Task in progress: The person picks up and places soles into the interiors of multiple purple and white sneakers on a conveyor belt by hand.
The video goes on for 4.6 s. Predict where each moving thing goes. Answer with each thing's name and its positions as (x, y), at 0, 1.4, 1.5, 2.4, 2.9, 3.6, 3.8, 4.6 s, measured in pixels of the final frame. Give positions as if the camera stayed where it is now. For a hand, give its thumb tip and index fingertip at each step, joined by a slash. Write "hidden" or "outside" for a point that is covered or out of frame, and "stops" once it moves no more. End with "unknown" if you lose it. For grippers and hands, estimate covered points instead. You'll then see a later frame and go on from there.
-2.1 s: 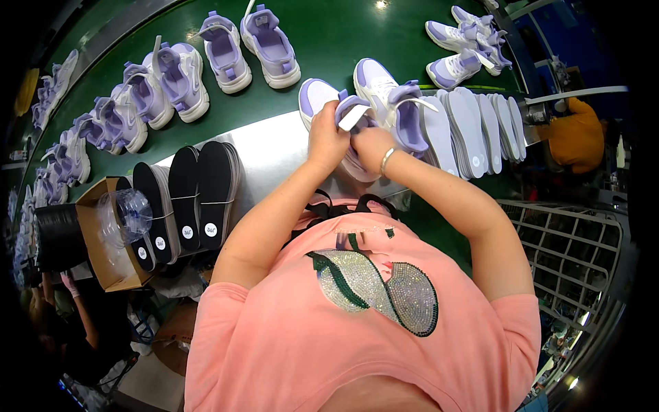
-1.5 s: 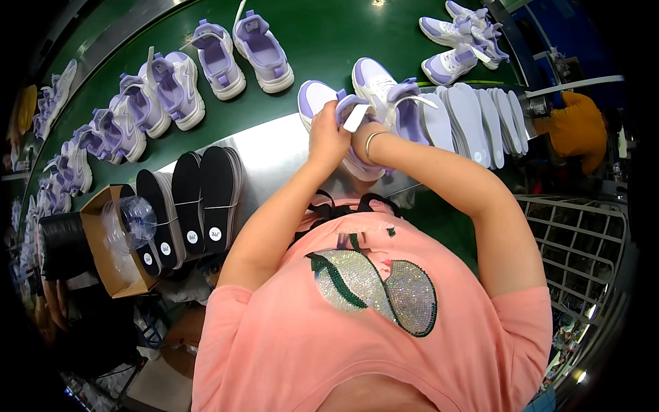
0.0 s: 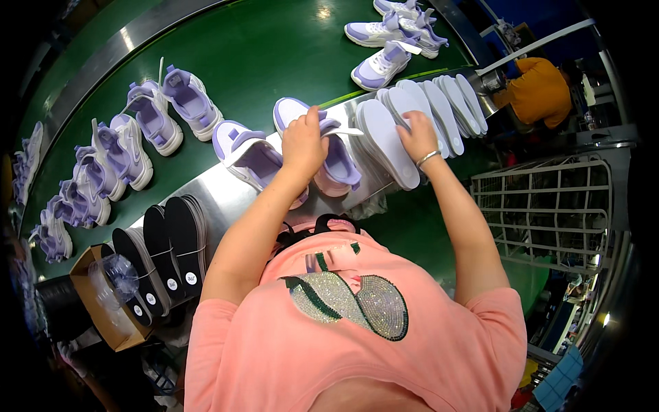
purple and white sneaker: (255, 160) (255, 160) (255, 160) (255, 160) (255, 160) (270, 150) (263, 141) (204, 80)
purple and white sneaker: (321, 146) (326, 143) (326, 142) (330, 143) (332, 149) (328, 146) (308, 143) (251, 74)
purple and white sneaker: (382, 66) (382, 66) (382, 66) (382, 66) (382, 66) (382, 66) (382, 66) (373, 77)
pale lavender insole: (409, 115) (344, 145) (344, 144) (350, 151) (348, 165) (340, 159) (318, 160) (252, 86)
left hand: (325, 138)/(314, 110) (326, 133)/(316, 125) (327, 134)/(317, 125) (332, 131)/(323, 122) (324, 150)/(315, 136) (327, 159)/(296, 130) (321, 156)/(287, 125) (296, 164)/(287, 146)
right hand: (397, 130)/(404, 118) (349, 162)/(352, 161) (348, 162)/(351, 161) (361, 170)/(364, 166) (369, 137)/(363, 129) (349, 185)/(348, 182) (329, 190)/(328, 185) (402, 69)/(397, 64)

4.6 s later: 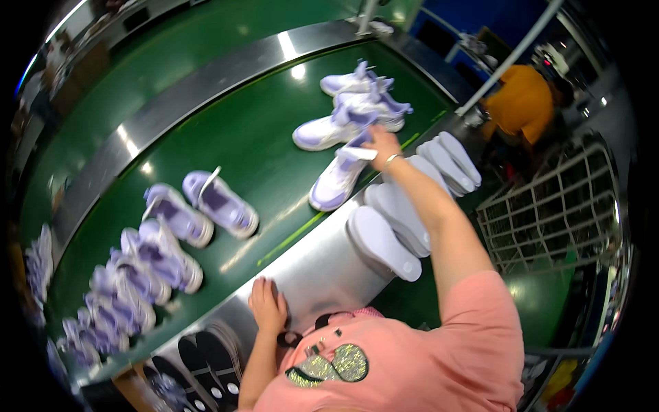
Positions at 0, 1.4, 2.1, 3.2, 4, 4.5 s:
purple and white sneaker: (341, 175) (294, 275) (299, 274) (303, 266) (311, 291) (311, 289)
purple and white sneaker: (329, 130) (300, 254) (307, 254) (320, 250) (346, 293) (346, 293)
pale lavender insole: (384, 242) (384, 242) (384, 242) (384, 242) (386, 225) (359, 295)
blue stool with brown taped seat: hidden (285, 373) (317, 367) hidden hidden hidden
left hand: (279, 294)/(266, 280) (307, 355)/(302, 351) (327, 342)/(324, 339) (307, 356)/(304, 353) (309, 283)/(294, 272) (313, 277)/(308, 270)
right hand: (370, 154)/(364, 148) (338, 278)/(344, 263) (349, 288)/(346, 275) (346, 295)/(349, 282) (387, 240)/(396, 225) (388, 305)/(391, 302)

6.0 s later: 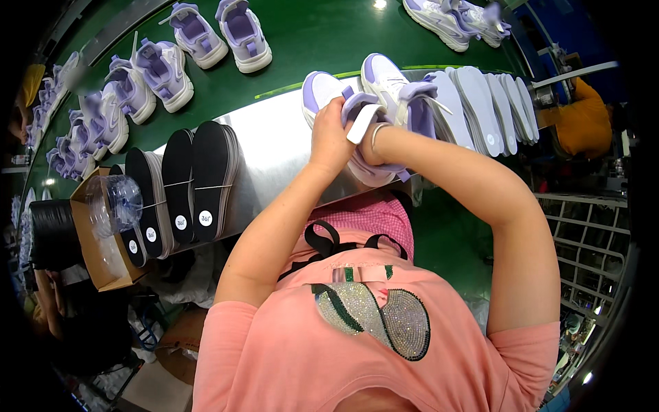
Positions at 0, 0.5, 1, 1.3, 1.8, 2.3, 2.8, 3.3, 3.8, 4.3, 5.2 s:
purple and white sneaker: (345, 124) (350, 127) (346, 129) (349, 131) (313, 92) stops
purple and white sneaker: (398, 98) (398, 98) (398, 98) (405, 108) (396, 101) (387, 111) stops
pale lavender insole: hidden (378, 145) (363, 154) (364, 157) (307, 108) stops
pale lavender insole: (479, 108) (479, 108) (479, 108) (479, 108) (474, 101) (477, 107) (438, 149) (415, 130) (397, 118) (399, 121) (404, 128)
left hand: (358, 117)/(347, 101) (358, 119)/(349, 101) (345, 131)/(338, 111) (334, 127)/(334, 111) (356, 114)/(343, 73) (384, 87)/(370, 70) (386, 92)/(375, 73) (384, 97)/(374, 81) (381, 95)/(372, 83) (385, 94)/(375, 81) (384, 100)/(374, 87)
right hand: (366, 163)/(356, 153) (385, 176)/(383, 166) (385, 163)/(377, 150) (426, 158)/(431, 143) (469, 111)/(470, 108) (477, 120)/(486, 118) (435, 144)/(439, 149) (434, 151)/(439, 141) (399, 137)/(401, 135) (411, 139)/(410, 138) (418, 160)/(418, 150)

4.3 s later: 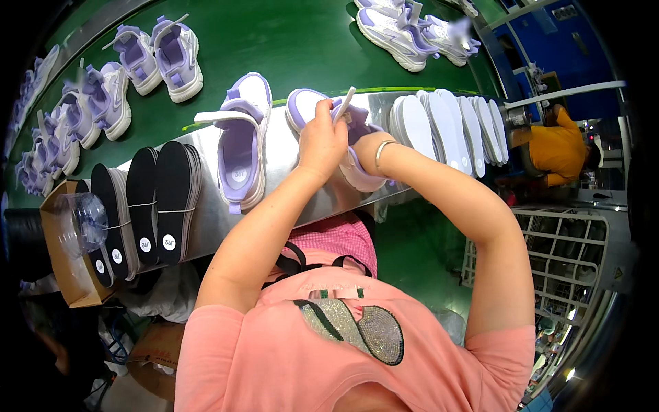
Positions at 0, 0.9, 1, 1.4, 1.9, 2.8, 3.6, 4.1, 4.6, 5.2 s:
purple and white sneaker: (243, 141) (243, 141) (243, 141) (243, 141) (243, 141) (232, 36) (221, 47) stops
purple and white sneaker: (338, 138) (338, 138) (339, 139) (343, 143) (349, 143) (277, 51) (266, 44) stops
purple and white sneaker: (394, 38) (394, 38) (394, 38) (394, 38) (394, 38) (394, 38) (365, 26) (348, 35) (368, 126) (365, 136)
purple and white sneaker: (383, 6) (383, 6) (383, 6) (383, 6) (383, 6) (383, 6) (370, 5) (386, 42) (389, 101) (401, 106)
pale lavender insole: (357, 145) (362, 153) (361, 150) (365, 166) (370, 163) (275, 61) (271, 43) (271, 43) (271, 43) hidden
left hand: (340, 120)/(331, 104) (338, 128)/(328, 113) (341, 120)/(332, 107) (331, 116)/(329, 107) (347, 119)/(334, 100) (261, 51)/(246, 41) (312, 144)/(314, 134) (315, 134)/(310, 125) (347, 141)/(319, 114) (344, 119)/(339, 105)
right hand: (368, 167)/(366, 165) (373, 190)/(374, 179) (369, 187)/(371, 179) (355, 131)/(346, 112) (372, 138)/(375, 112) (379, 131)/(378, 118) (396, 36)/(399, 31) (372, 63)/(377, 61) (401, 139)/(403, 134) (449, 140)/(457, 137)

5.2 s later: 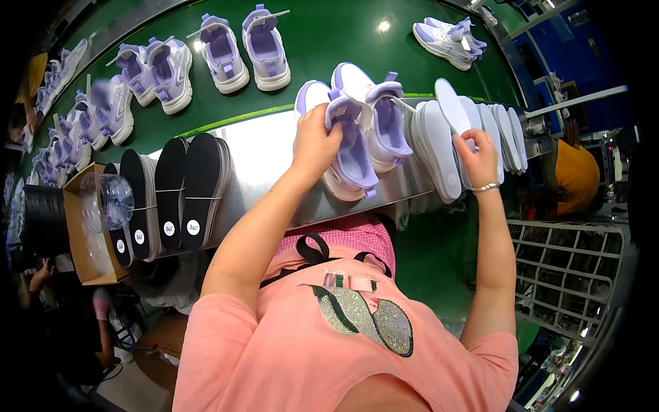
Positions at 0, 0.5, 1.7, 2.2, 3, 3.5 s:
purple and white sneaker: (338, 141) (338, 144) (347, 141) (354, 144) stops
pale lavender insole: (454, 115) (359, 147) hidden (376, 159) stops
left hand: (338, 123)/(334, 109) (345, 138)/(340, 121) (353, 142)/(350, 122) (357, 142)/(354, 121) (359, 130)/(353, 121) (354, 122)/(350, 120)
right hand: (454, 144)/(462, 141) (364, 167)/(370, 166) (359, 175)/(354, 171) (386, 195)/(384, 187) (373, 193)/(368, 175) (372, 198)/(369, 176)

